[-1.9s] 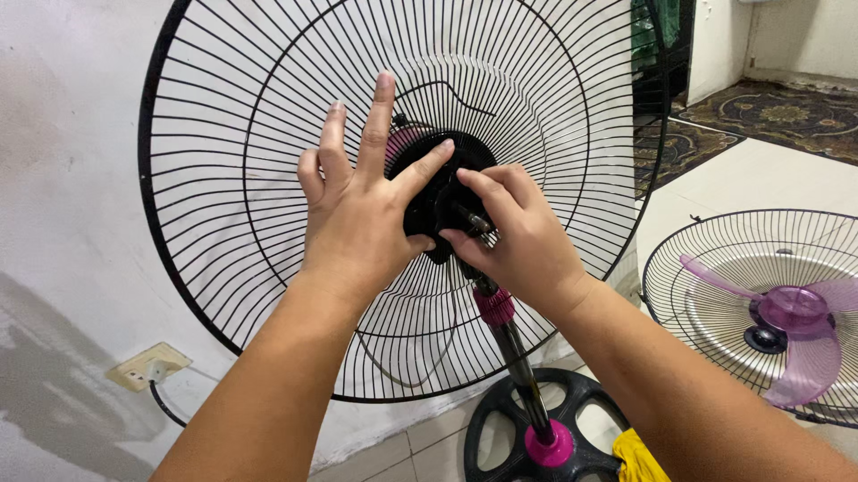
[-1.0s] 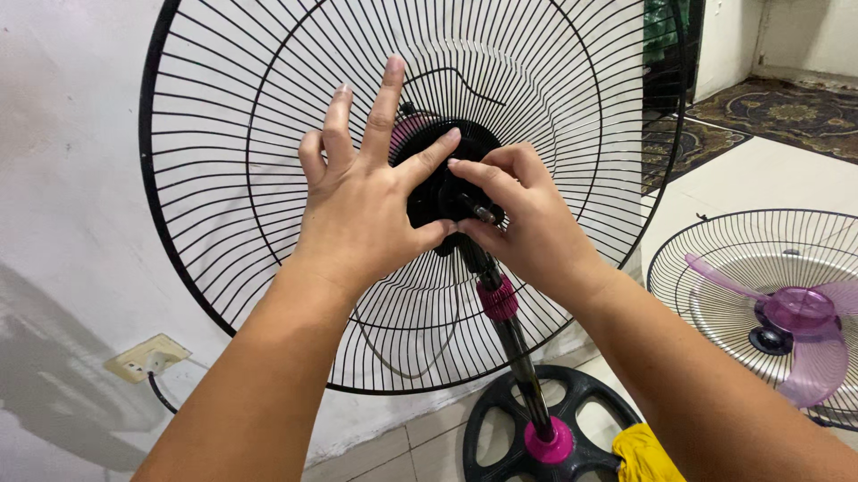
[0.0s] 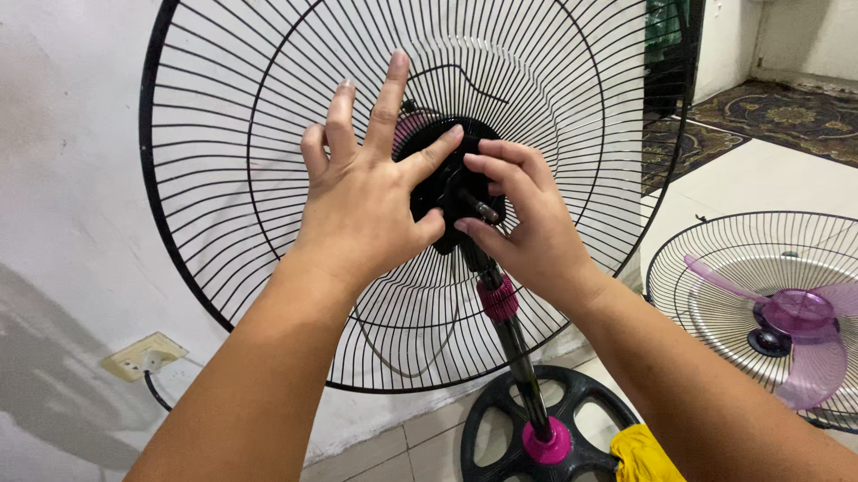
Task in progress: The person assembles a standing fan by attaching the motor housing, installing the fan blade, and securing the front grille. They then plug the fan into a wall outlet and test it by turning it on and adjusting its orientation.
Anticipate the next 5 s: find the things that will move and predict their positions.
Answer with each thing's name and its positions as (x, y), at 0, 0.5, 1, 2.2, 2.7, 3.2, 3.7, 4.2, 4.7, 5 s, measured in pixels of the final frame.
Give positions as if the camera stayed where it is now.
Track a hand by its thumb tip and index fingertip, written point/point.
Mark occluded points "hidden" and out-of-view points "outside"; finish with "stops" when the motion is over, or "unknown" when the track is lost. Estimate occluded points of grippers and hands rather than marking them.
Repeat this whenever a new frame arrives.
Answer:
left hand: (435, 223)/(457, 139) (425, 227)/(461, 136) (423, 229)/(462, 137) (418, 226)/(462, 141) (432, 238)/(462, 138) (420, 228)/(464, 136) (436, 224)/(466, 133) (420, 227)/(466, 134) stops
right hand: (462, 227)/(465, 157) (469, 226)/(466, 160) (461, 225)/(455, 163) (460, 227)/(455, 164) (445, 221)/(487, 174) (457, 221)/(452, 171) (447, 231)/(476, 155) (459, 227)/(453, 169) (454, 228)/(458, 155) (461, 218)/(477, 146)

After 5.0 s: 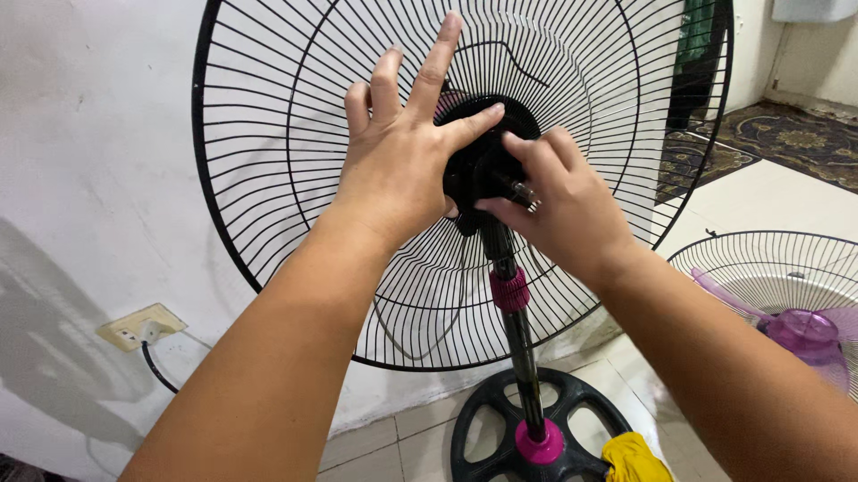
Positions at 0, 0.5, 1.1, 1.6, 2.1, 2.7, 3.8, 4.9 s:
pink and black standing fan with rear wire grille: (469, 111) (467, 115) (466, 117) (467, 115) (469, 116) (468, 117) (467, 136) (458, 144)
black grille lock nut: (499, 174) (498, 178) (492, 176) (493, 177) (495, 179) (491, 178) (501, 186) (487, 192)
left hand: (444, 212)/(494, 120) (444, 203)/(494, 121) (462, 205)/(494, 125) (440, 211)/(493, 122) (440, 211)/(495, 123) (446, 207)/(495, 123) (466, 225)/(469, 184) (485, 221)/(458, 185)
right hand: (485, 204)/(507, 133) (483, 213)/(488, 142) (462, 204)/(513, 155) (503, 239)/(543, 201) (498, 243)/(496, 142) (479, 216)/(518, 178) (517, 208)/(492, 155) (508, 220)/(462, 169)

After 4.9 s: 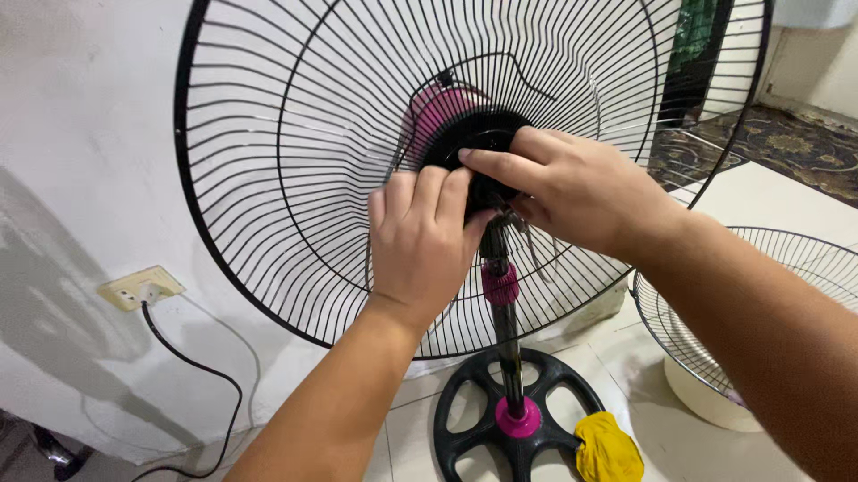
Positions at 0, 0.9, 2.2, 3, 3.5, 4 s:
pink and black standing fan with rear wire grille: (466, 129) (472, 107) (517, 179) (528, 200) (524, 214) (517, 195)
black grille lock nut: (493, 181) (507, 173) (532, 206) (554, 247) (545, 245) (545, 219)
left hand: (489, 211)/(464, 171) (478, 189)/(496, 158) outside (520, 157)/(509, 130) (516, 175)/(504, 138) (503, 148)/(495, 111)
right hand: (513, 211)/(470, 155) (490, 208)/(504, 137) (543, 239)/(568, 204) (555, 241)/(582, 259) (558, 233)/(566, 250) (532, 252)/(613, 237)

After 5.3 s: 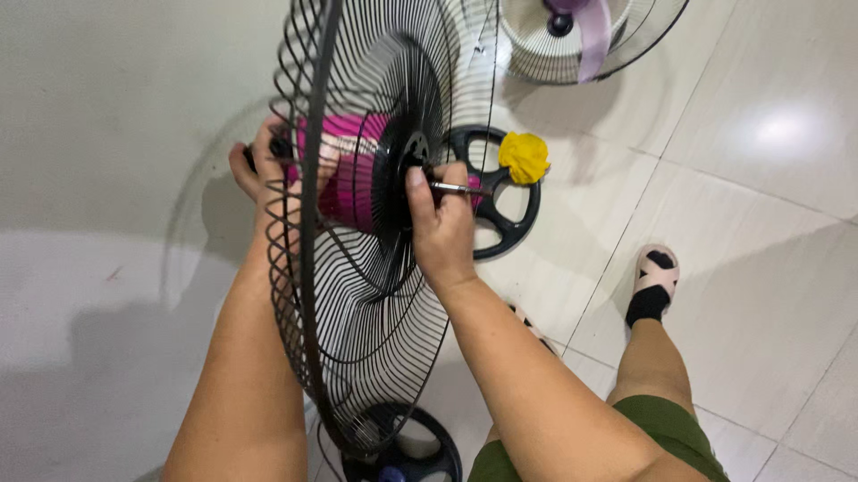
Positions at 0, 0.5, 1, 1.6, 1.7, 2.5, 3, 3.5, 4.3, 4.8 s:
pink and black standing fan with rear wire grille: (373, 174) (362, 158) (353, 166) (353, 162) (357, 163) (400, 163) stops
black grille lock nut: (418, 181) (402, 166) (398, 170) (400, 172) (405, 173) (430, 180) stops
translucent pink fan blade: (579, 11) (579, 11) (579, 11) (579, 11) (579, 11) (579, 11) (579, 11) (579, 11) outside outside
black blade cap: (559, 24) (559, 24) (559, 24) (559, 24) (559, 24) (559, 24) (559, 24) (559, 24) outside outside
left hand: (327, 149)/(266, 121) (315, 135)/(266, 94) (306, 139)/(260, 100) (312, 138)/(257, 101) (314, 139)/(263, 102) unknown
right hand: (415, 176)/(429, 180) (425, 187)/(462, 118) (390, 209)/(413, 145) (393, 198)/(419, 152) (399, 204)/(418, 156) outside outside (606, 26)/(599, 11) (569, 40)/(556, 24) outside

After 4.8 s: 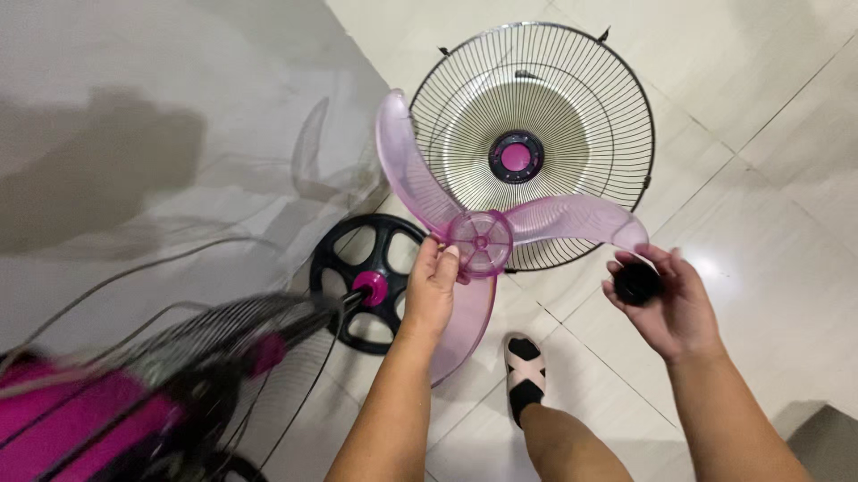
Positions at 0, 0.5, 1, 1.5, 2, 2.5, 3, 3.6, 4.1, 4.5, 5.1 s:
pink and black standing fan with rear wire grille: (141, 415) (141, 415) (141, 415) (141, 415) (163, 405) (165, 417) (189, 388) (192, 373) (178, 383) (205, 367) (211, 376)
translucent pink fan blade: (479, 242) (472, 287) (458, 382) (452, 416) (399, 406) (341, 399) (310, 412) (337, 421) (339, 420) (327, 408) (318, 421)
black blade cap: (637, 283) (796, 380) (600, 459) outside outside (344, 477) outside outside (348, 479) (343, 464) (340, 467)
left hand: (454, 248)/(458, 236) (431, 328)/(442, 300) (398, 455)/(403, 399) (279, 384)/(291, 381) (291, 381)/(294, 386) (289, 407)/(306, 389) (280, 388)/(303, 369) (282, 391)/(294, 384) (264, 407)/(274, 395) (278, 392)/(283, 393) (280, 413)/(291, 411)
right hand: (669, 254)/(642, 249) (752, 361)/(798, 330) outside outside/(431, 481) outside/(380, 443) outside/(325, 426) outside/(309, 444) outside/(339, 446) outside/(340, 433) outside/(336, 420) outside/(333, 428)

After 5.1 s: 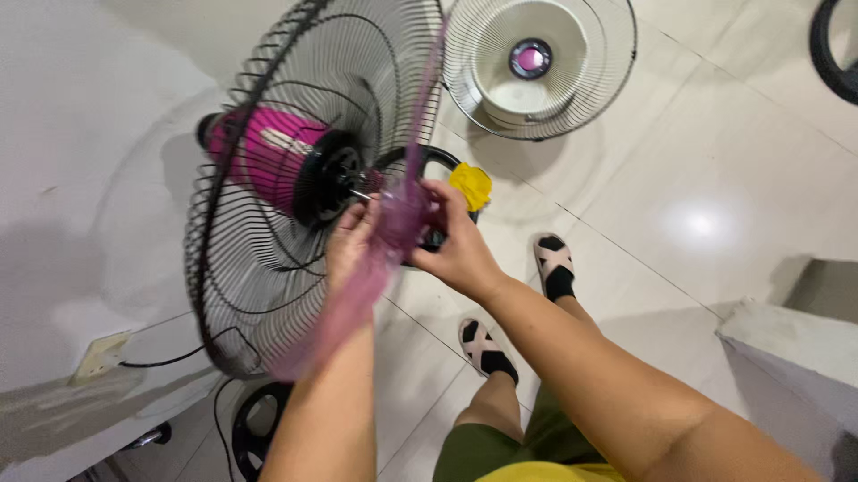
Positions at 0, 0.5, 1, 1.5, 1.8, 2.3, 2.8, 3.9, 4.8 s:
pink and black standing fan with rear wire grille: (311, 171) (300, 171) (300, 166) (305, 176) (291, 168) (277, 180) (262, 196) stops
translucent pink fan blade: (402, 214) (410, 219) (407, 213) (401, 215) (396, 214) (363, 205) (356, 212) (372, 201) (368, 207)
black blade cap: (432, 238) (430, 249) (423, 241) (419, 242) (414, 242) (385, 230) (414, 243) (400, 216) (394, 223)
left hand: (372, 203)/(378, 208) (361, 206)/(366, 209) (358, 196)/(368, 196) (6, 304)/(39, 287) (251, 159)/(200, 101) (262, 183)/(213, 118) (109, 210)/(62, 181) (351, 227)/(352, 200) (340, 207)/(352, 191)
right hand: (404, 253)/(426, 185) (404, 264)/(421, 190) (394, 251)/(420, 184) (387, 253)/(415, 193) (386, 254)/(411, 191) (363, 241)/(382, 182) (396, 238)/(408, 185) (414, 216)/(413, 203) (399, 233)/(405, 212)

